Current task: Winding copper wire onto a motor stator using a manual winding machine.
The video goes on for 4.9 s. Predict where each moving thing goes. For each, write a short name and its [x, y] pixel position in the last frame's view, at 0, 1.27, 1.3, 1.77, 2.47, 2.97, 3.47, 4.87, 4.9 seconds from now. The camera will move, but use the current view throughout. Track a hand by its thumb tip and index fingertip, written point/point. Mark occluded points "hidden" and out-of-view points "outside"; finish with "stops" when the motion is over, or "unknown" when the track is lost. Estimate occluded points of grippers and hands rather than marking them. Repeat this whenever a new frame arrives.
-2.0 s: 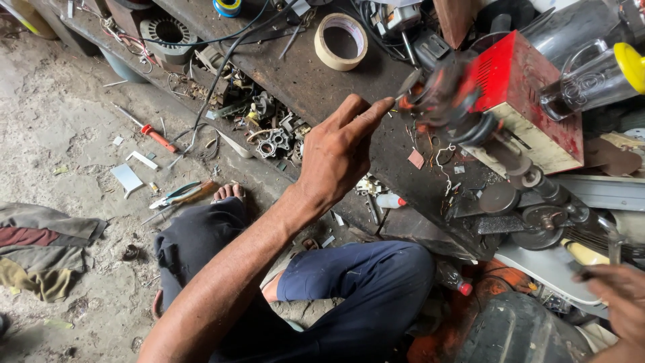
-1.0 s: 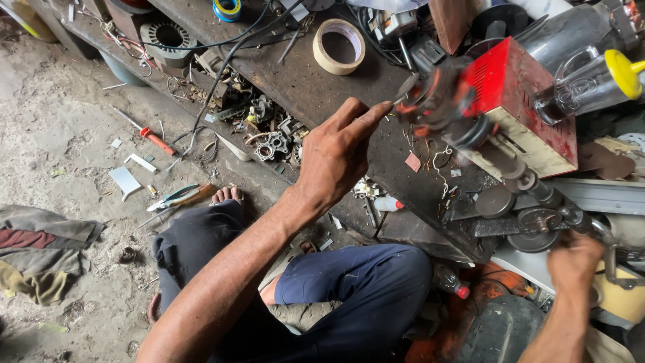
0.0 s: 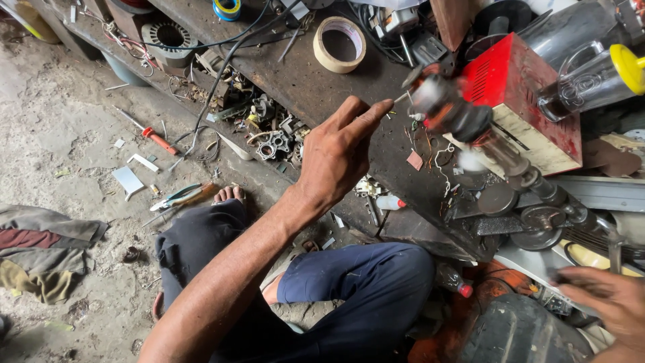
winding machine crank handle: [564, 279] [532, 267] [537, 273] [563, 237] [554, 240] [588, 225] [599, 264] [605, 229] [591, 226]
left hand: [368, 127]/[390, 102] [365, 137]/[387, 104] [365, 136]/[387, 103] [363, 138]/[387, 100] [363, 134]/[386, 100] [361, 139]/[387, 102] [361, 139]/[387, 103] [362, 129]/[384, 100] [363, 129]/[384, 101]
right hand: [570, 292]/[563, 269] [536, 284]/[531, 266] [547, 291]/[540, 271] [548, 243]/[549, 236] [541, 247]/[539, 235] [582, 237]/[590, 225] [596, 273]/[593, 255] [596, 243]/[604, 225] [585, 237]/[598, 217]

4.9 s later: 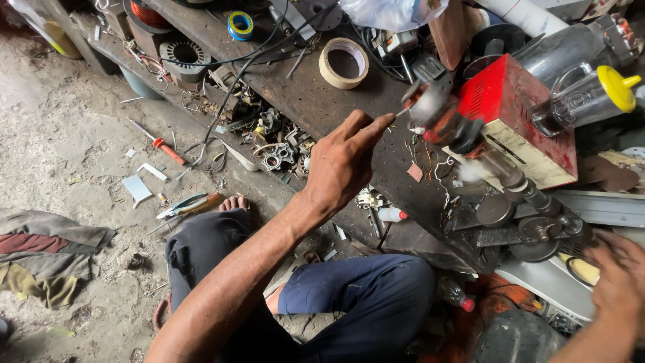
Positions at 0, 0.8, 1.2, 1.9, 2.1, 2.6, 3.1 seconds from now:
winding machine crank handle: [597, 244] [568, 251] [603, 286] [619, 276] [582, 255] [614, 256] [579, 291]
right hand: [591, 255]/[603, 235] [551, 258]/[556, 243] [604, 294]/[596, 273] [618, 281]/[615, 266] [567, 255]/[574, 240] [609, 270]/[613, 254] [585, 300]/[579, 279]

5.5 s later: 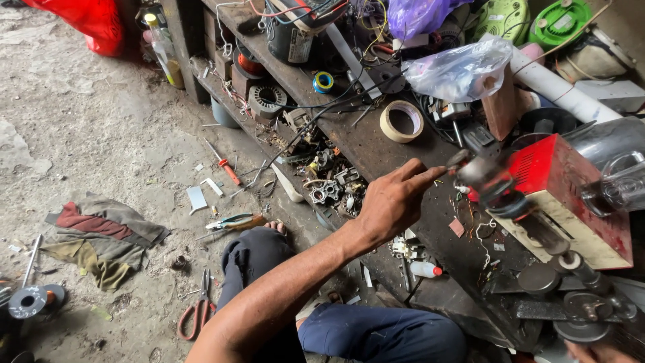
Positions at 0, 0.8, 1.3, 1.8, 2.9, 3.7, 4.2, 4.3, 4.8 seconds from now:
winding machine crank handle: [584, 346] hidden hidden hidden outside outside outside outside [614, 360]
thin copper wire: [450, 167] [449, 167] [448, 168] [450, 167] [451, 178] stops
left hand: [424, 178]/[442, 172] [421, 179]/[442, 170] [420, 180]/[441, 171] [419, 180]/[443, 172] [417, 199]/[443, 178] stops

